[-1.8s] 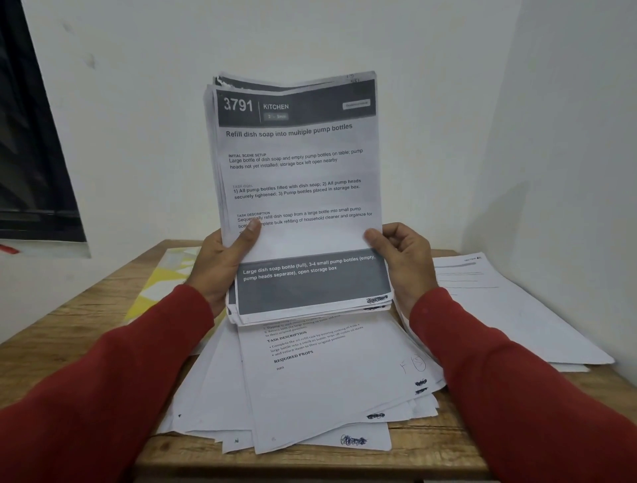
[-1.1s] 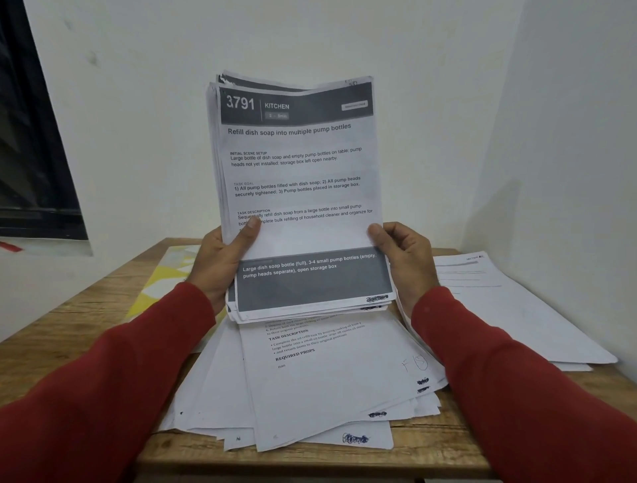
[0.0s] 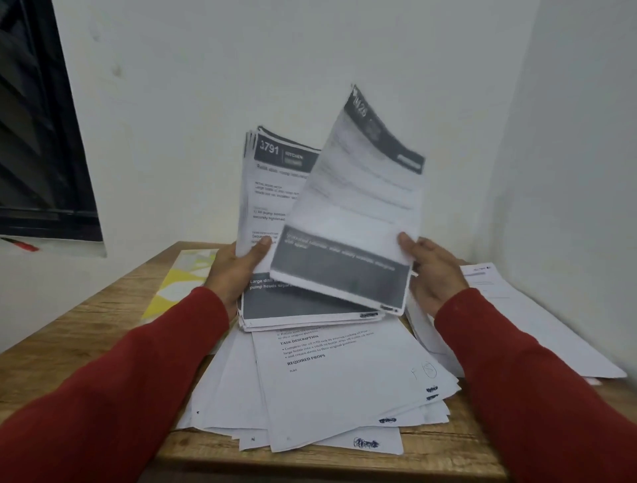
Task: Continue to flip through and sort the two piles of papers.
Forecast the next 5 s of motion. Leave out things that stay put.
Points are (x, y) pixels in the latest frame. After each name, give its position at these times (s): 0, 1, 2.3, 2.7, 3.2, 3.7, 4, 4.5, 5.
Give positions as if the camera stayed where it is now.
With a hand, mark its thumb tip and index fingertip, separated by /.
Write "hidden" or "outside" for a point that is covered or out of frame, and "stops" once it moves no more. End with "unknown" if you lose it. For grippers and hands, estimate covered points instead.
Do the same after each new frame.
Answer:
stack of printed task sheets: (271, 229) (311, 223) (307, 222) (292, 218) (304, 213) (315, 213) (314, 222) (284, 213) (314, 202)
sheet 3791, dish soap: (274, 224) (265, 222) (258, 212) (292, 218) (306, 211) (317, 213) (316, 217) (364, 184) (426, 206)
sheet 1426, vegetable colander: (356, 209) (342, 218) (338, 220) (370, 211) (434, 215) (394, 210) hidden hidden hidden
sheet 2946 with torn corner: hidden hidden hidden hidden hidden hidden hidden (281, 199) (314, 195)
left hand: (269, 240)/(273, 241) (270, 232)/(277, 237) (274, 237)/(276, 232) (270, 233)/(274, 231) (264, 228)/(271, 225) (268, 227)/(276, 229) (267, 227)/(281, 227) (272, 228)/(280, 227) (264, 221)/(271, 218)
right hand: (396, 241)/(396, 244) (383, 245)/(382, 239) (393, 227)/(381, 234) (410, 235)/(407, 237) (454, 239)/(453, 249) (396, 225)/(375, 229) (364, 247)/(378, 237) (412, 226)/(408, 247) (437, 236)/(432, 247)

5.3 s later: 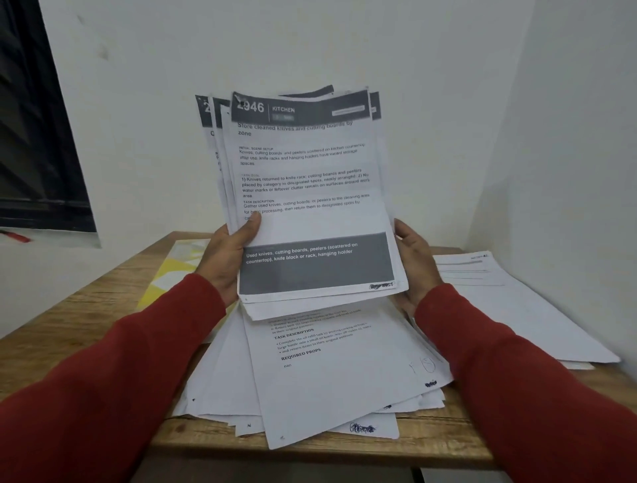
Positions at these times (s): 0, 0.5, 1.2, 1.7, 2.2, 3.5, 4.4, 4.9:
stack of printed task sheets: (311, 199) (313, 199) (303, 206) (288, 211) (306, 209) (303, 210) (318, 215) (311, 205)
sheet 2946 with torn corner: (312, 194) (316, 197) (431, 169) (391, 179) (336, 201) (440, 165) (340, 206) (459, 176)
sheet 2946 with white margins: hidden hidden (308, 210) (288, 221) hidden hidden hidden hidden
sheet 3414, living room: hidden hidden hidden hidden (241, 181) (308, 205) hidden hidden
sheet 2659, pillow covers: hidden hidden (220, 156) (223, 162) (223, 166) (228, 171) (243, 175) (225, 164)
right hand: (374, 232)/(367, 225) (386, 211)/(377, 213) (450, 212)/(454, 216) (424, 212)/(415, 209) (379, 229)/(376, 227) (438, 216)/(441, 216) (383, 230)/(380, 225) (462, 221)/(478, 211)

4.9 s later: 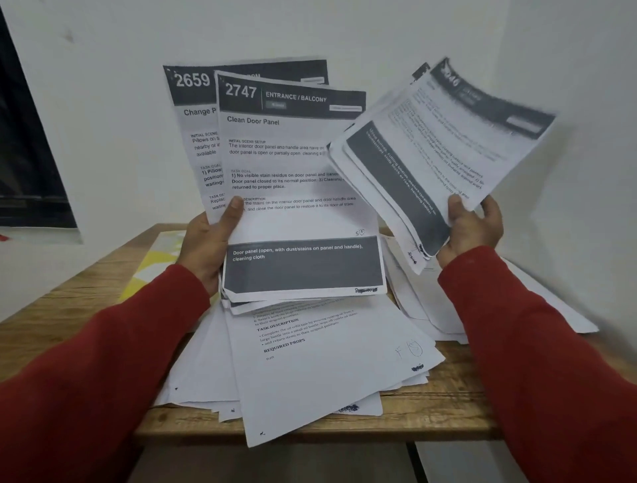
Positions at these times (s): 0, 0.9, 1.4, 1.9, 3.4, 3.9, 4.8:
stack of printed task sheets: (294, 189) (297, 191) (296, 191) (309, 199) (323, 205) (438, 173) (315, 215)
sheet 1426, vegetable colander: hidden hidden hidden hidden hidden (256, 194) (307, 218)
sheet 2946 with torn corner: (443, 154) (454, 124) (452, 124) (319, 191) (328, 185) (443, 163) (400, 149)
sheet 2659, pillow covers: (201, 149) (200, 146) (204, 147) (213, 157) hidden hidden hidden
left hand: (240, 200)/(248, 197) (242, 199)/(254, 194) (244, 201)/(253, 197) (238, 199)/(243, 199) (264, 231)/(269, 238) (233, 201)/(237, 177) (260, 223)/(272, 207)
right hand: (447, 201)/(462, 190) (437, 188)/(449, 205) (433, 188)/(445, 203) (364, 214)/(373, 209) (374, 204)/(375, 197) (469, 202)/(469, 201) (378, 206)/(377, 198)

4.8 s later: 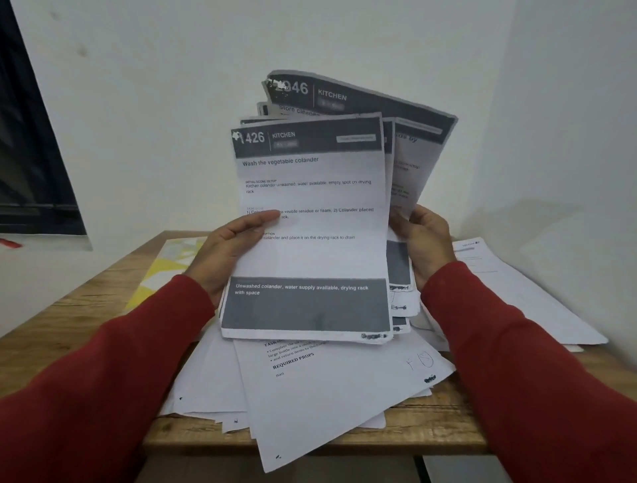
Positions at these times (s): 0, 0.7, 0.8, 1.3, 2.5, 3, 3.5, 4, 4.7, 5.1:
stack of printed task sheets: (318, 224) (313, 233) (301, 222) (281, 198) (285, 196) (292, 215) (277, 200) (295, 211) (279, 192) (289, 207)
sheet 1426, vegetable colander: (311, 227) (310, 235) (299, 222) (279, 193) (279, 186) (289, 211) (271, 190) (291, 206) (274, 184) (284, 199)
sheet 2946 with torn corner: (403, 159) (404, 182) (416, 182) (413, 181) (402, 175) (396, 182) (400, 188) (386, 173) (456, 179) hidden
left hand: (264, 232)/(277, 217) (263, 230)/(277, 217) (255, 226)/(268, 211) (233, 212)/(240, 195) (236, 212)/(242, 192) (243, 224)/(248, 200) (233, 214)/(235, 188) (242, 223)/(252, 204) (232, 211)/(238, 192) (234, 216)/(241, 194)
right hand: (382, 215)/(381, 207) (398, 221)/(399, 212) (428, 220)/(434, 212) (421, 224)/(426, 219) (412, 220)/(413, 216) (396, 222)/(395, 213) (409, 220)/(414, 201) (376, 220)/(375, 200) (488, 214)/(478, 194) (361, 223)/(351, 205)

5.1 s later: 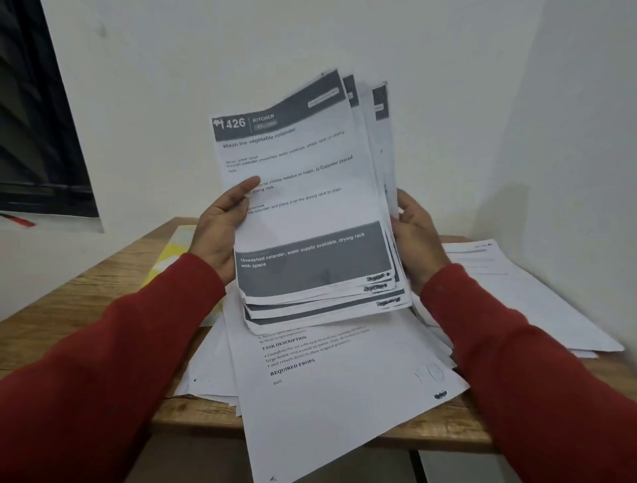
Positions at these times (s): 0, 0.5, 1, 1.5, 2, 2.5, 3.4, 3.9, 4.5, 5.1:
stack of printed task sheets: (307, 197) (328, 187) (340, 213) (342, 209) (345, 208) (433, 205) (321, 226) (340, 206) (426, 209) (331, 211)
sheet 1426, vegetable colander: (302, 189) (326, 181) (340, 213) (342, 209) (351, 209) (433, 205) hidden hidden hidden hidden
sheet 2946 with torn corner: hidden hidden hidden hidden (264, 168) (267, 187) (318, 224) (340, 203) (423, 209) hidden
sheet 2946 with white margins: hidden hidden hidden hidden hidden hidden hidden hidden (250, 136) (327, 211)
left hand: (251, 203)/(259, 182) (280, 188)/(226, 133) (284, 246)/(278, 211) (274, 205)/(291, 205) (267, 205)/(283, 207) (217, 186)/(225, 187) (270, 214)/(238, 197) (262, 210)/(272, 211) (203, 183)/(192, 181) (275, 211)/(265, 209)
right hand: (378, 216)/(369, 198) (377, 208)/(384, 177) (376, 235)/(377, 210) (377, 227)/(382, 210) (388, 223)/(388, 211) (463, 220)/(460, 216) (396, 196)/(365, 203) (388, 218)/(386, 203) (458, 219)/(454, 207) (381, 220)/(377, 210)

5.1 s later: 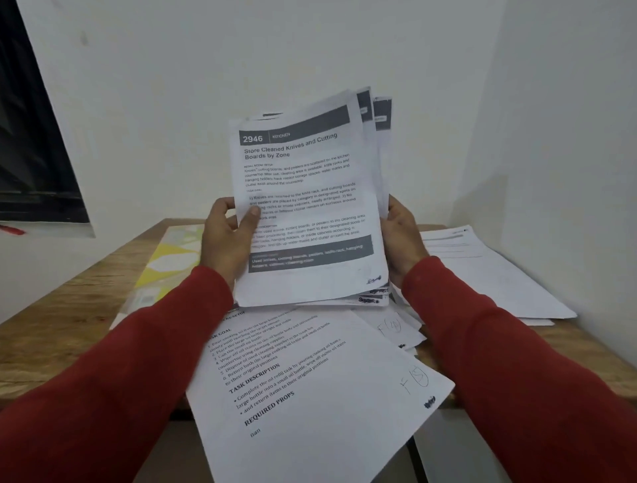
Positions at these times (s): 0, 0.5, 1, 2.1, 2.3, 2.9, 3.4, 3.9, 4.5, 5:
stack of printed task sheets: (311, 204) (328, 195) (339, 188) (313, 185) (312, 190) (327, 189) (443, 180) (317, 199) (318, 195) (399, 194)
sheet 2946 with white margins: (307, 204) (324, 195) (337, 188) hidden hidden hidden hidden hidden hidden hidden
sheet 3414, living room: hidden hidden (259, 183) (306, 185) (304, 190) (327, 189) (441, 181) (316, 88) (320, 89) hidden
sheet 2747, door panel: hidden hidden hidden hidden hidden (247, 168) (277, 147) (313, 199) (317, 198) (397, 197)
left hand: (259, 206)/(249, 205) (254, 207)/(261, 202) (246, 200)/(245, 206) (259, 197)/(240, 202) (262, 204)/(232, 191) (258, 202)/(254, 208) (235, 184)/(230, 188) (260, 198)/(240, 208) (247, 201)/(261, 201) (211, 183)/(204, 192)
right hand: (356, 211)/(353, 202) (365, 212)/(369, 194) (383, 204)/(385, 189) (361, 196)/(357, 191) (364, 185)/(352, 187) (364, 210)/(365, 193) (443, 199)/(449, 193) (366, 195)/(359, 186) (367, 200)/(363, 185) (441, 203)/(446, 191)

